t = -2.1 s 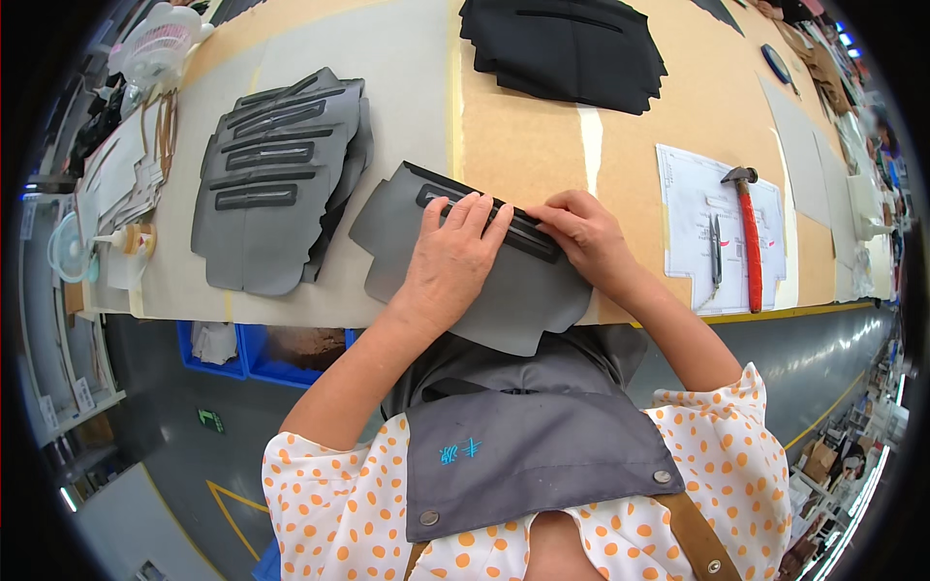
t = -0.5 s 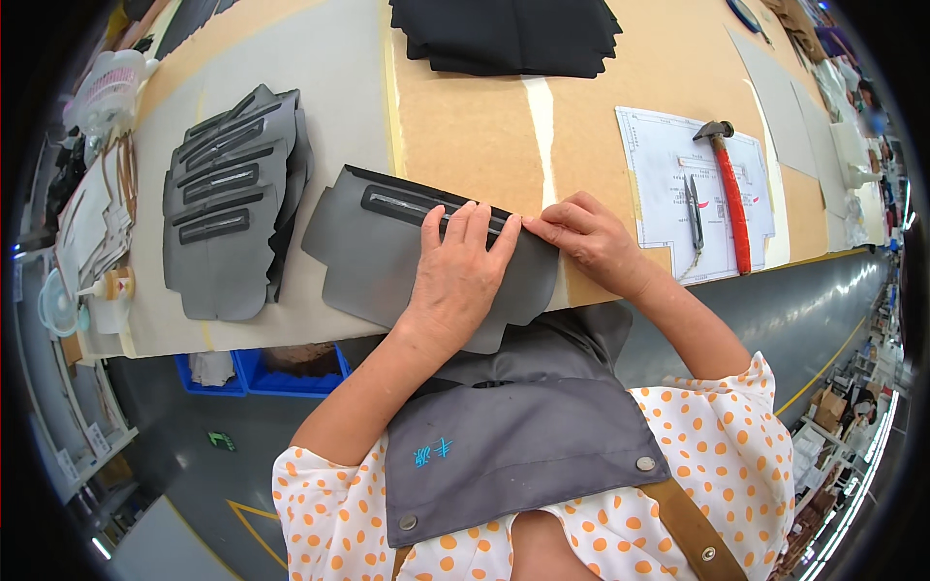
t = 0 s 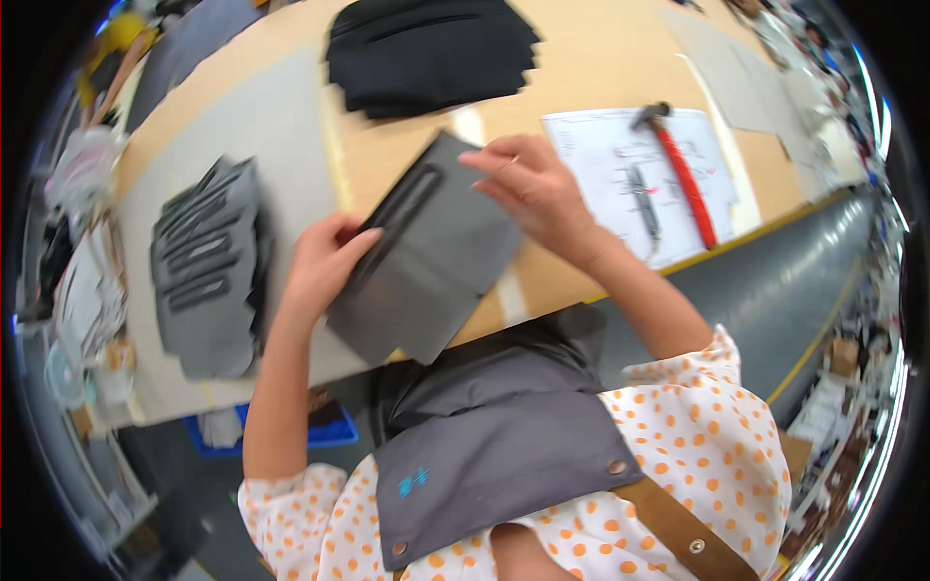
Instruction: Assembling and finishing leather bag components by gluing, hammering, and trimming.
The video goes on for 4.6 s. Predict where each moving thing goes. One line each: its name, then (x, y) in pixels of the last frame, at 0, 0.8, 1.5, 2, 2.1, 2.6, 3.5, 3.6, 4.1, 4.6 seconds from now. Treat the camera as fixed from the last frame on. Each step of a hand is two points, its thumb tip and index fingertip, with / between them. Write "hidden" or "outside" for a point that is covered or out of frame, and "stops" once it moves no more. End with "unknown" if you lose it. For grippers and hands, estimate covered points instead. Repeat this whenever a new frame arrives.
gray leather panel with zipper slot: (426, 254) (447, 259) (439, 260) (439, 258) (440, 259) (444, 258) (450, 259) (439, 256) (430, 268) (425, 259)
metal thread snips on a cord: (644, 203) (487, 196) (438, 241) (437, 264) (438, 265) (431, 271) (481, 225) (532, 198) (524, 171) hidden
left hand: (370, 239)/(367, 231) (390, 247)/(394, 244) (389, 262)/(398, 259) (392, 266)/(397, 263) (392, 267)/(397, 263) (397, 270)/(403, 270) (397, 206)/(390, 201) (379, 210)/(379, 205) (346, 248)/(353, 247) (342, 239)/(351, 237)
right hand: (488, 184)/(479, 159) (487, 208)/(478, 209) (454, 251)/(453, 229) (456, 280)/(450, 249) (456, 282)/(450, 252) (450, 283)/(445, 261) (467, 226)/(491, 234) (513, 187)/(515, 197) (503, 185)/(482, 202) (877, 235)/(822, 210)

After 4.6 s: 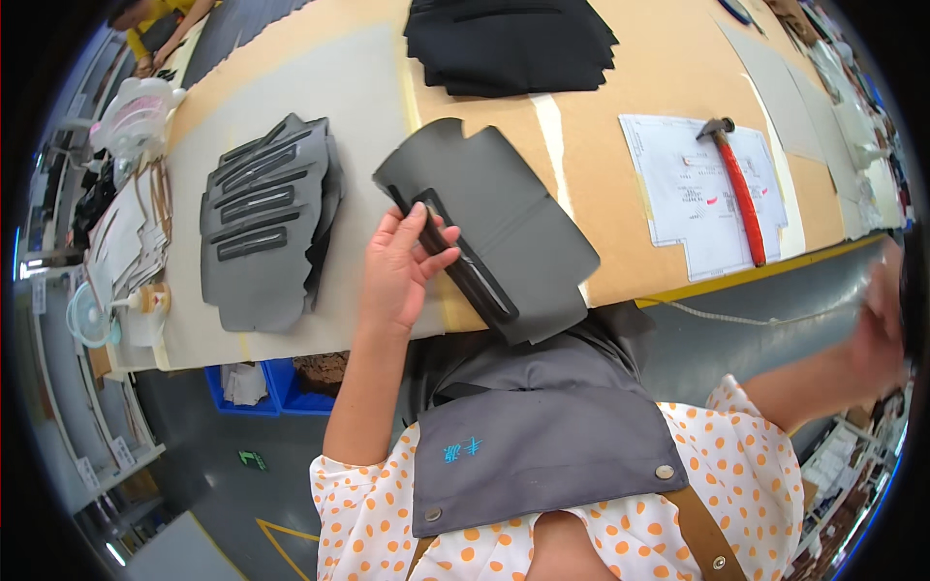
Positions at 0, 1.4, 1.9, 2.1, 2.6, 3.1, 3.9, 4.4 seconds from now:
gray leather panel with zipper slot: (497, 237) (504, 220) (514, 226) (514, 225) (516, 227) (516, 228) (518, 227) (507, 232)
metal thread snips on a cord: hidden (502, 255) (491, 252) (491, 249) (491, 248) (493, 248) (493, 250) (499, 231)
left hand: (417, 206)/(425, 206) (441, 237)/(458, 228) (456, 243)/(465, 239) (457, 242)/(466, 238) (458, 242)/(468, 237) (461, 240)/(469, 236) (459, 243)/(467, 233) (436, 235)/(452, 239)
right hand: (904, 263)/(861, 234) (512, 251)/(504, 258) (501, 249)/(494, 263) (503, 251)/(498, 264) (503, 251)/(500, 265) (505, 251)/(500, 264) (502, 252)/(498, 262) (514, 232)/(503, 240)

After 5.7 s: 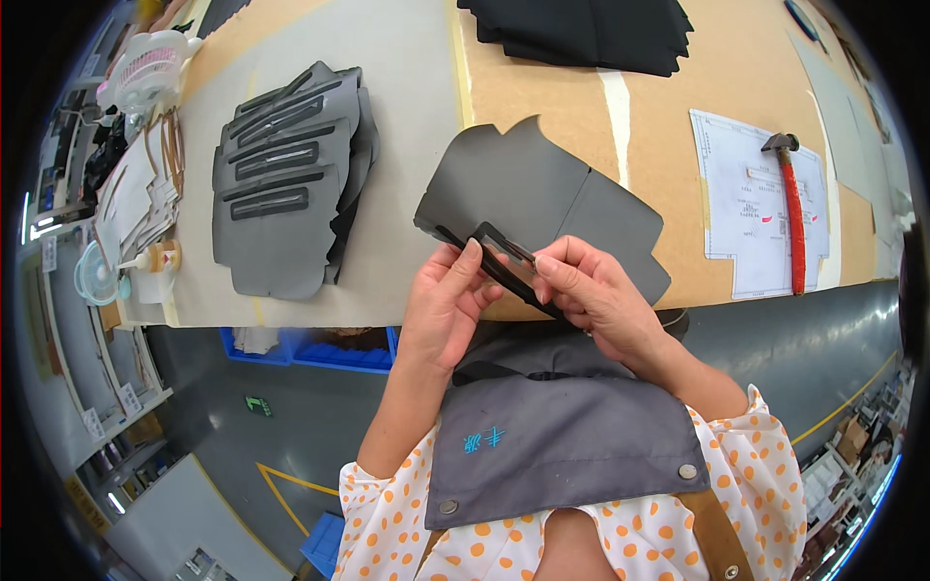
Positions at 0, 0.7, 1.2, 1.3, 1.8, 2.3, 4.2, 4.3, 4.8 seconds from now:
gray leather panel with zipper slot: (555, 222) (560, 231) (559, 233) (559, 233) (560, 233) hidden (511, 200) (556, 225) (582, 225)
metal thread snips on a cord: (525, 254) (522, 260) (524, 264) (524, 264) (524, 263) (524, 261) (888, 279) (780, 245) (532, 130)
left hand: (466, 241)/(478, 240) (481, 249)/(491, 242) stops
right hand: (542, 255)/(537, 272) (539, 262)/(539, 284) (540, 264)/(536, 284) (540, 265)/(536, 284) (541, 264)/(534, 283) (541, 264)/(535, 282) (866, 270)/(842, 283) (752, 237)/(725, 255) (528, 157)/(538, 145)

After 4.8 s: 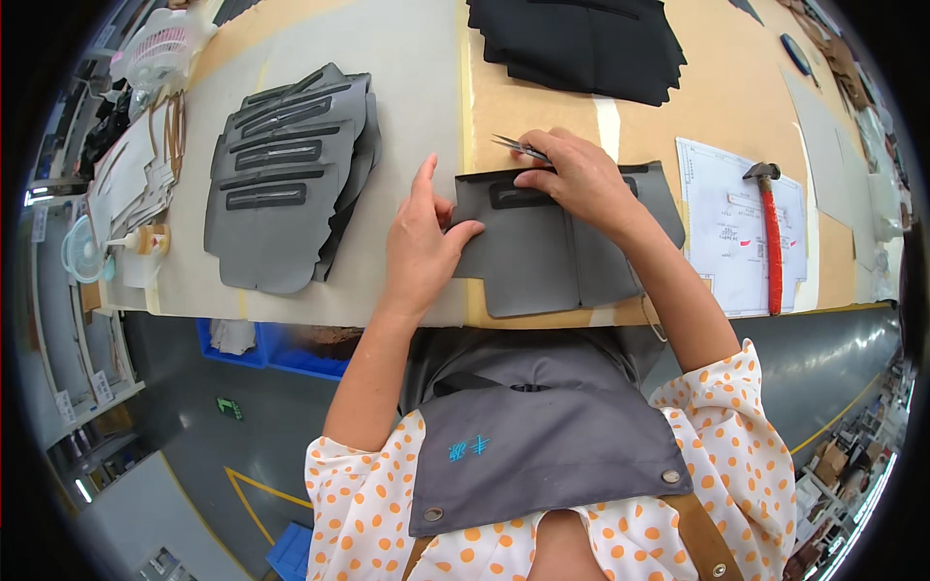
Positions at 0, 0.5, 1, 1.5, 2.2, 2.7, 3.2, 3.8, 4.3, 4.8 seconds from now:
gray leather panel with zipper slot: (567, 243) (544, 275) (539, 287) (538, 285) (546, 293) stops
metal thread snips on a cord: (526, 150) (530, 189) (527, 209) (544, 214) (531, 262) stops
left hand: (478, 227)/(433, 163) (490, 233)/(484, 221) (495, 246)/(490, 251) (489, 246)/(484, 249) (495, 255)/(489, 253) (496, 254)/(493, 250) (499, 259)/(498, 252) (500, 255)/(496, 252) (499, 257)/(502, 252) (506, 254)/(502, 248)
right hand: (520, 175)/(530, 164) (517, 205)/(527, 204) (509, 228)/(515, 232) (552, 232)/(540, 218) (550, 259)/(540, 274) unknown

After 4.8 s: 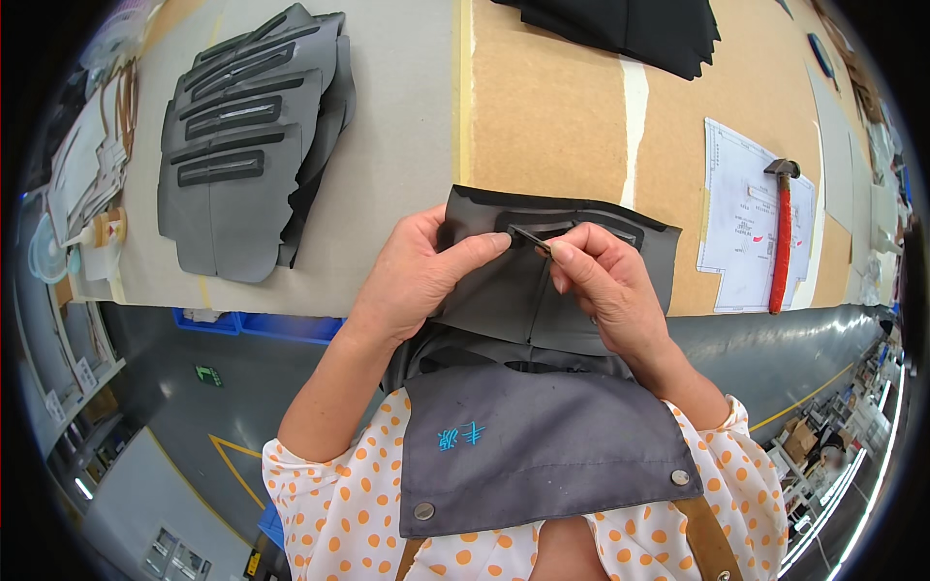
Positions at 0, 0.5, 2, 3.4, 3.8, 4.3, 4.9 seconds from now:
metal thread snips on a cord: (536, 243) (535, 242) (578, 188) (556, 231) stops
right hand: (557, 243)/(546, 255) (559, 245)/(549, 261) (549, 207)/(555, 205) (572, 227)/(579, 234) (567, 223)/(575, 233) stops

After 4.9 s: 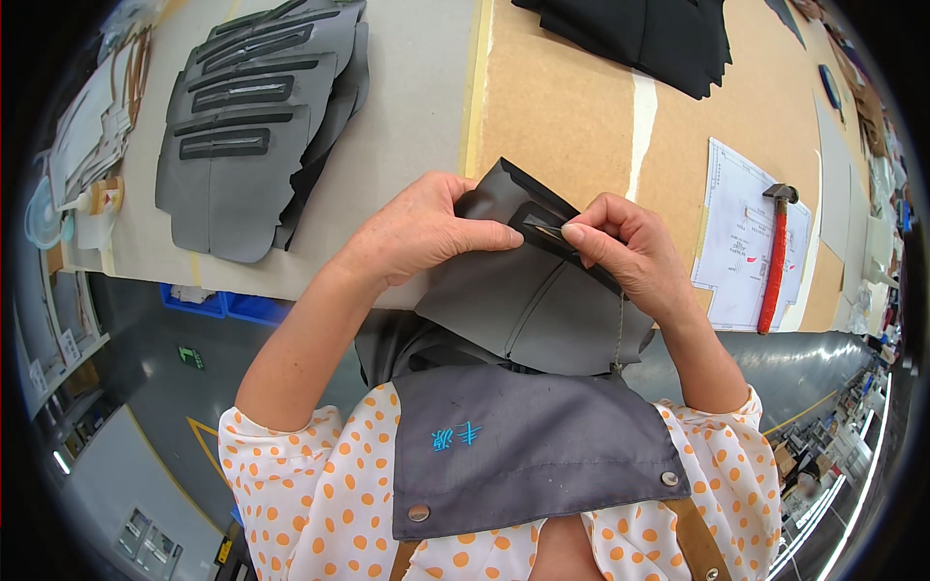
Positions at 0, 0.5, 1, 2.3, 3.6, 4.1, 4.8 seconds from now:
gray leather panel with zipper slot: (542, 285) (541, 285) (541, 282) (529, 286) (526, 288) (521, 288) (522, 272)
metal thread snips on a cord: (554, 232) (552, 233) (562, 238) (733, 201) stops
left hand: (522, 241)/(514, 222) (525, 242)/(517, 225) (518, 242)/(512, 223) (467, 234)/(460, 218) (452, 216)/(444, 214) (445, 210)/(421, 192) (543, 228)/(550, 173)
right hand: (565, 227)/(574, 241) (565, 229)/(573, 240) (591, 235)/(594, 245) (496, 227)/(501, 228) (511, 256)/(491, 233) (510, 253)/(486, 227) (597, 228)/(598, 215)

